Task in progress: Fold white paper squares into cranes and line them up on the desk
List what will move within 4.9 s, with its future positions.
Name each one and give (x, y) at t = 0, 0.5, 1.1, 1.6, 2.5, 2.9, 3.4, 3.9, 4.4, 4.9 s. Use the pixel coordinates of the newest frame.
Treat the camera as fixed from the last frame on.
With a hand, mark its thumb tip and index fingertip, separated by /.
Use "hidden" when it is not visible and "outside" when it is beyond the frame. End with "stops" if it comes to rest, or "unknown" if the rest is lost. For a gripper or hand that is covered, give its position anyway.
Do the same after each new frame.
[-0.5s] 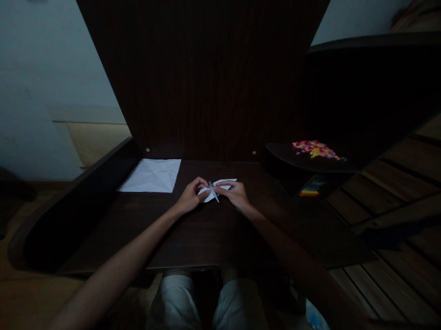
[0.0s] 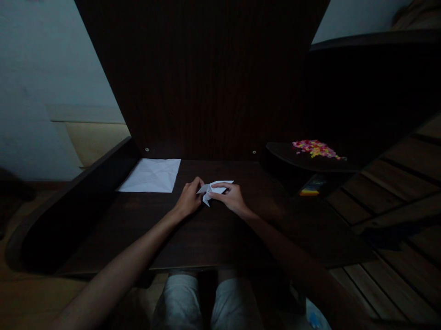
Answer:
right hand: (210, 194)/(211, 187) (213, 190)/(213, 185) (215, 188)/(215, 184) (215, 189)/(216, 184) (217, 186)/(217, 183) (215, 189)/(216, 184) (217, 189)/(218, 182) stops

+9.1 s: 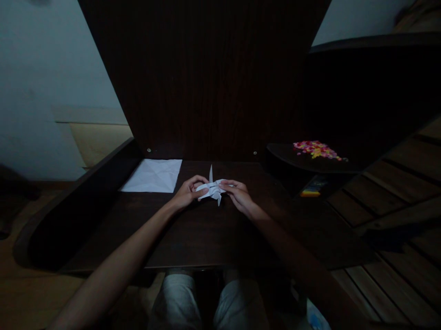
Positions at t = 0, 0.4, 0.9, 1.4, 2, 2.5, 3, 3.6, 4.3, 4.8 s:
white paper crane: (214, 188) (213, 188) (213, 189) (212, 189) (211, 181) (207, 177) (212, 182) (212, 184) (213, 185) (219, 180)
left hand: (209, 191)/(208, 184) (212, 190)/(207, 184) (213, 189)/(207, 185) (210, 186)/(207, 185) (205, 184)/(203, 176) (201, 182)/(202, 172) (206, 187)/(208, 177) (207, 188)/(210, 180) (207, 188)/(210, 180) (210, 192)/(207, 195)
right hand: (220, 186)/(222, 183) (217, 188)/(220, 183) (217, 189)/(220, 183) (216, 188)/(220, 183) (229, 177)/(226, 176) (216, 191)/(218, 187) (216, 192)/(214, 192) (217, 192)/(215, 192) (218, 191)/(218, 193) (224, 185)/(224, 192)

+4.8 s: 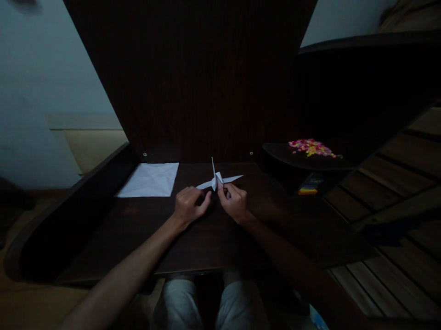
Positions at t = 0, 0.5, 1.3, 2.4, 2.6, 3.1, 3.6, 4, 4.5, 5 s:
white paper crane: (216, 182) (212, 182) (209, 180) (232, 172) (242, 162) stops
left hand: (208, 195)/(204, 197) (210, 194)/(212, 190) (209, 195)/(208, 194) (212, 203)/(207, 208) (213, 202)/(208, 208) (211, 200)/(206, 205) (207, 196)/(202, 201) (201, 190)/(197, 196) (181, 182)/(176, 181) (175, 181)/(171, 181)
right hand: (221, 187)/(221, 193) (216, 189)/(216, 193) (216, 191)/(222, 195) (241, 171)/(242, 176) (250, 162)/(250, 166) (247, 169)/(254, 169) (251, 167)/(252, 168) (263, 163)/(259, 164) (258, 175)/(254, 177) (253, 178)/(250, 180)

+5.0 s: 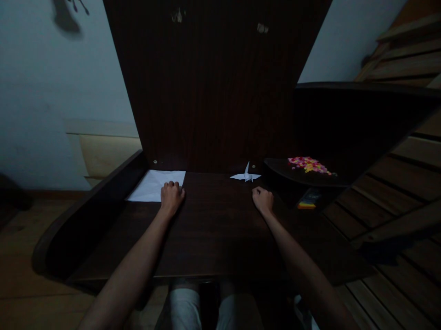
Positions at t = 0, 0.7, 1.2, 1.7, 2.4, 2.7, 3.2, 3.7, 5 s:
white paper square: (158, 186) (158, 184) (157, 182) (196, 190) (225, 197) (224, 200) (222, 203) (220, 199) (218, 196)
white paper square: hidden hidden (179, 183) (163, 194) (164, 190) (161, 188) stops
left hand: (182, 189)/(178, 189) (176, 187)/(175, 190) (174, 183)/(173, 186) (214, 200)/(214, 202) (194, 188)/(184, 182) (192, 191)/(178, 184) (182, 189)/(175, 181) (193, 182)/(191, 177) (203, 191)/(201, 192)
right hand: (256, 190)/(253, 192) (254, 191)/(251, 192) (253, 192)/(248, 192) (236, 189)/(226, 188) (240, 193)/(239, 192) (240, 194)/(239, 192) (239, 195)/(238, 195) (237, 194)/(237, 191) (232, 192)/(232, 191)

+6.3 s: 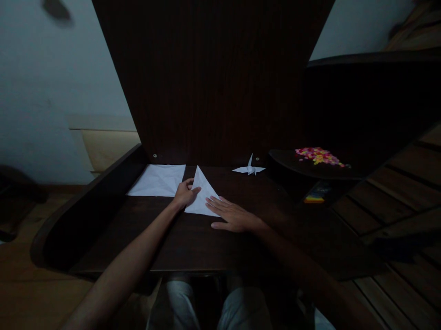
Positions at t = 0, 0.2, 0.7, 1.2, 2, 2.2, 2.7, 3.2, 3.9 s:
white paper square: (204, 196) (204, 195) (214, 203) (220, 197) (222, 204) (224, 204) (218, 189) (221, 197) (221, 195)
left hand: (202, 188)/(199, 181) (202, 187)/(200, 182) (210, 191)/(208, 188) (210, 198)/(210, 186) (203, 193)/(210, 191) (210, 199)/(213, 189) (208, 192)/(207, 186) (214, 205)/(217, 199) (217, 196)/(219, 196)
right hand: (214, 229)/(205, 205) (217, 215)/(208, 201) (222, 198)/(221, 196) (226, 193)/(228, 192) (228, 192)/(226, 190) (227, 197)/(227, 189) (225, 196)/(226, 196) (231, 188)/(236, 190) (223, 197)/(223, 193)

